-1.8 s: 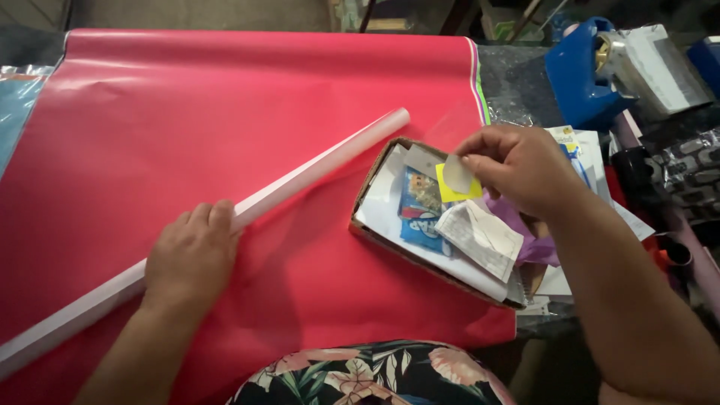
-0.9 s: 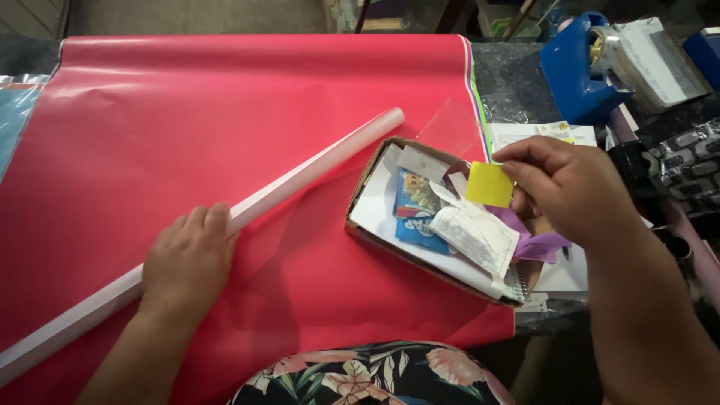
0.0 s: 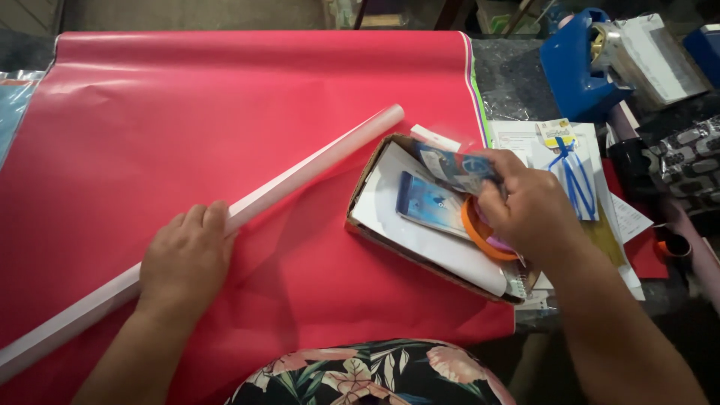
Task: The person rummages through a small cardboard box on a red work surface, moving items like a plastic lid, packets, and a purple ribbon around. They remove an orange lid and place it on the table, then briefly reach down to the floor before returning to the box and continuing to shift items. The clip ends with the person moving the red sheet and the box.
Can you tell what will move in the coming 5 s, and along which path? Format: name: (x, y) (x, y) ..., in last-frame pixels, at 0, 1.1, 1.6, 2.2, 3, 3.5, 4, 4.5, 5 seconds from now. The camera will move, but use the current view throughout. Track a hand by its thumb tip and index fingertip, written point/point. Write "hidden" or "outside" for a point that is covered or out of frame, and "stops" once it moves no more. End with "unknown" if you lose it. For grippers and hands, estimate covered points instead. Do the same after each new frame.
blue printed packet: (456, 168) (457, 163) (457, 157) (415, 199) (408, 202) stops
clear plastic bag with white header: (435, 137) (435, 137) (435, 137) (435, 137) (460, 109) (490, 139) (419, 179) stops
purple ribbon: (556, 239) (556, 239) (556, 239) (556, 239) (556, 239) (556, 239) (556, 239) (556, 239) (541, 229)
right hand: (482, 191)/(473, 158) (473, 189)/(465, 142) (483, 187)/(474, 143) (445, 226)/(421, 184) (476, 142)/(470, 126) (529, 166)/(515, 152) (483, 194)/(493, 175) (599, 188)/(583, 180) (544, 248)/(528, 230)

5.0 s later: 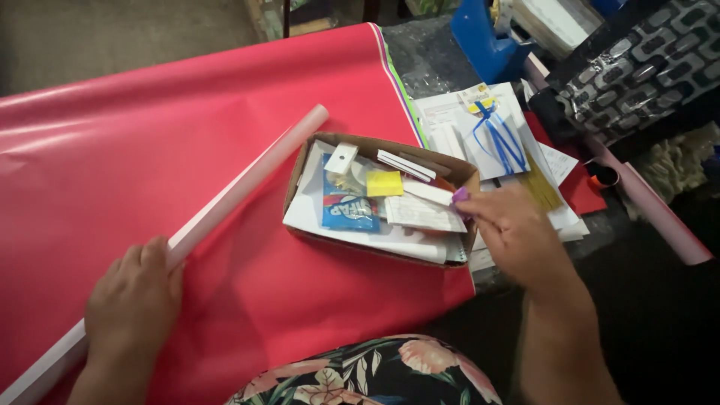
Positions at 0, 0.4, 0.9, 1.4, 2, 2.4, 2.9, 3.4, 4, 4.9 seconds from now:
rolled sheet of red paper with white back: (152, 268) (153, 267) (155, 263) (153, 265) (151, 268) (149, 269) (139, 270) (136, 289) (308, 265) (269, 303)
round orange plastic lid: hidden (438, 219) (438, 219) (426, 205) (434, 183) (414, 201) (415, 195) (465, 185) (394, 261) (372, 256)
purple ribbon: (461, 197) (437, 273) stops
folded white receipt: (425, 213) (425, 213) (425, 213) (435, 187) hidden hidden hidden hidden (445, 181) (445, 181)
left hand: (179, 271)/(161, 253) (182, 268)/(161, 256) (184, 266)/(164, 258) (183, 264)/(165, 257) (184, 258)/(168, 249) (180, 258)/(168, 249) (169, 257)/(152, 247) (188, 285)/(159, 254) (351, 283)/(356, 244) (312, 317)/(315, 285)
right hand: (479, 212)/(462, 199) (508, 211)/(486, 189) (477, 207)/(475, 198) (433, 227)/(433, 202) (470, 164)/(470, 158) (404, 243)/(421, 169) (411, 233)/(412, 162) (494, 237)/(425, 154) (432, 345)/(352, 261) (372, 337)/(357, 268)

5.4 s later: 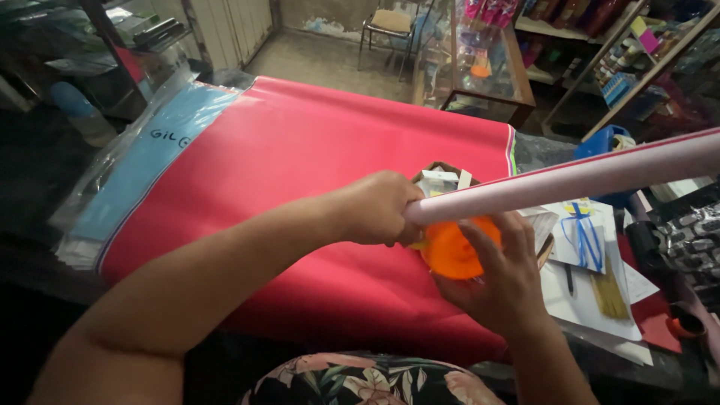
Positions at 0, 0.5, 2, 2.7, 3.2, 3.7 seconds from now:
rolled sheet of red paper with white back: (399, 214) (361, 201) (240, 201) (240, 213) (260, 213) (272, 212)
round orange plastic lid: (459, 245) (405, 229) (356, 187) stops
left hand: (411, 237)/(409, 235) (382, 215)/(382, 216) (271, 206)/(258, 197) (271, 223)/(247, 217) (287, 226)/(269, 218) (297, 225)/(277, 216)
right hand: (439, 267)/(462, 223) (397, 252)/(404, 200) unknown

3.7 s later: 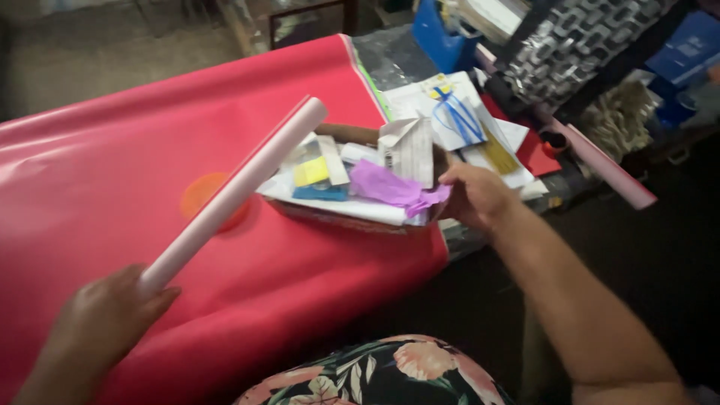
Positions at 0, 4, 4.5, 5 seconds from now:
small cardboard box: (358, 180) (455, 229) hidden hidden
right hand: (440, 182)/(428, 168) (500, 239)/(498, 240) (511, 299)/(516, 292) (572, 311)/(572, 310)

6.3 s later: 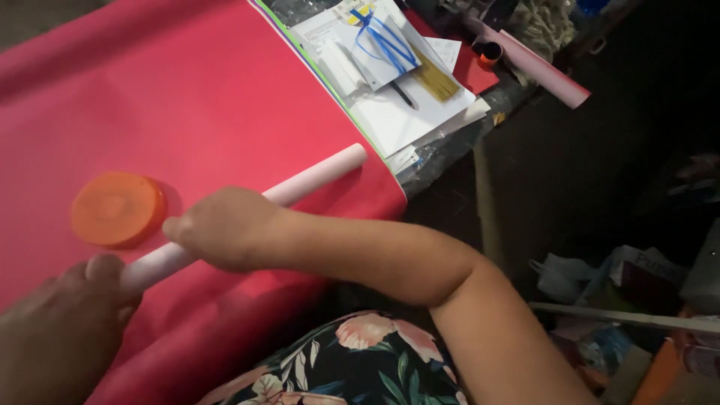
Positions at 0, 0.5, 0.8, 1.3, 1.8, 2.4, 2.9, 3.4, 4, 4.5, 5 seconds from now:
rolled sheet of red paper with white back: (129, 279) (112, 283) (107, 289) (22, 349) (29, 364) (47, 331) (344, 31) (376, 35) (366, 18) stops
blue gift card with ribbon: (380, 49) (380, 49) (380, 49) (380, 49) (380, 49) (380, 49) (380, 49) (380, 49) (380, 49) (391, 10) outside
folded white paper strip: (342, 68) (342, 68) (342, 68) (342, 68) (342, 68) (342, 68) (342, 68) (342, 68) (342, 68) (379, 38) (394, 33)
left hand: (142, 301)/(111, 300) (119, 308)/(102, 303) (113, 319)/(96, 307) (76, 351)/(60, 348) (72, 394)/(52, 386) outside outside outside outside outside outside
right hand: (192, 241)/(190, 240) (197, 229)/(194, 231) (209, 219)/(203, 220) (263, 218)/(257, 211) (267, 200)/(266, 202) (310, 166)/(309, 169) (448, 81)/(461, 68) (445, 73)/(472, 53) (370, 108)/(366, 59) (427, 17)/outside (450, 4)/outside

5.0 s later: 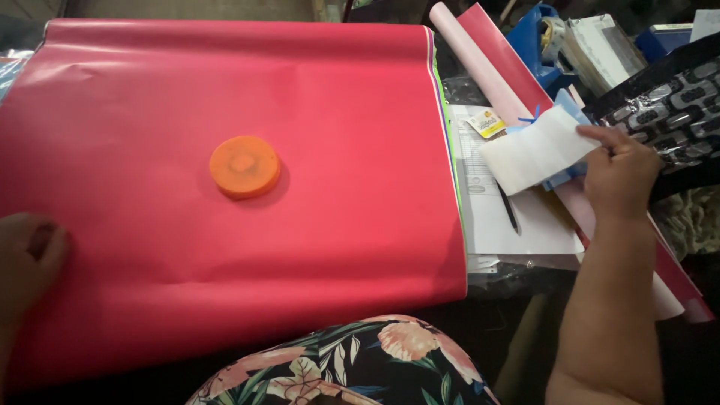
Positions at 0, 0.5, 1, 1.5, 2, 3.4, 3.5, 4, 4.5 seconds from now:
blue gift card with ribbon: (566, 129) (523, 162) (523, 162) (523, 162) (523, 162) (605, 108) (573, 130) (563, 137) (563, 137)
folded white paper strip: (538, 150) (484, 168) (600, 120) (576, 128) (622, 107) (578, 163) stops
left hand: (64, 229)/(62, 241) (60, 231)/(58, 237) (60, 231)/(59, 239) (56, 235)/(51, 236) (49, 233)/(45, 231) (51, 234)/(48, 233) (51, 234)/(48, 235) (49, 236)/(45, 239) (54, 235)/(40, 245)
right hand: (605, 153)/(582, 128) (479, 188)/(491, 173) (610, 121)/(613, 117) (594, 126)/(598, 110) (634, 113)/(659, 92) (625, 109)/(645, 100) (616, 120)/(641, 100) (493, 196)/(498, 186) (413, 218)/(416, 198)

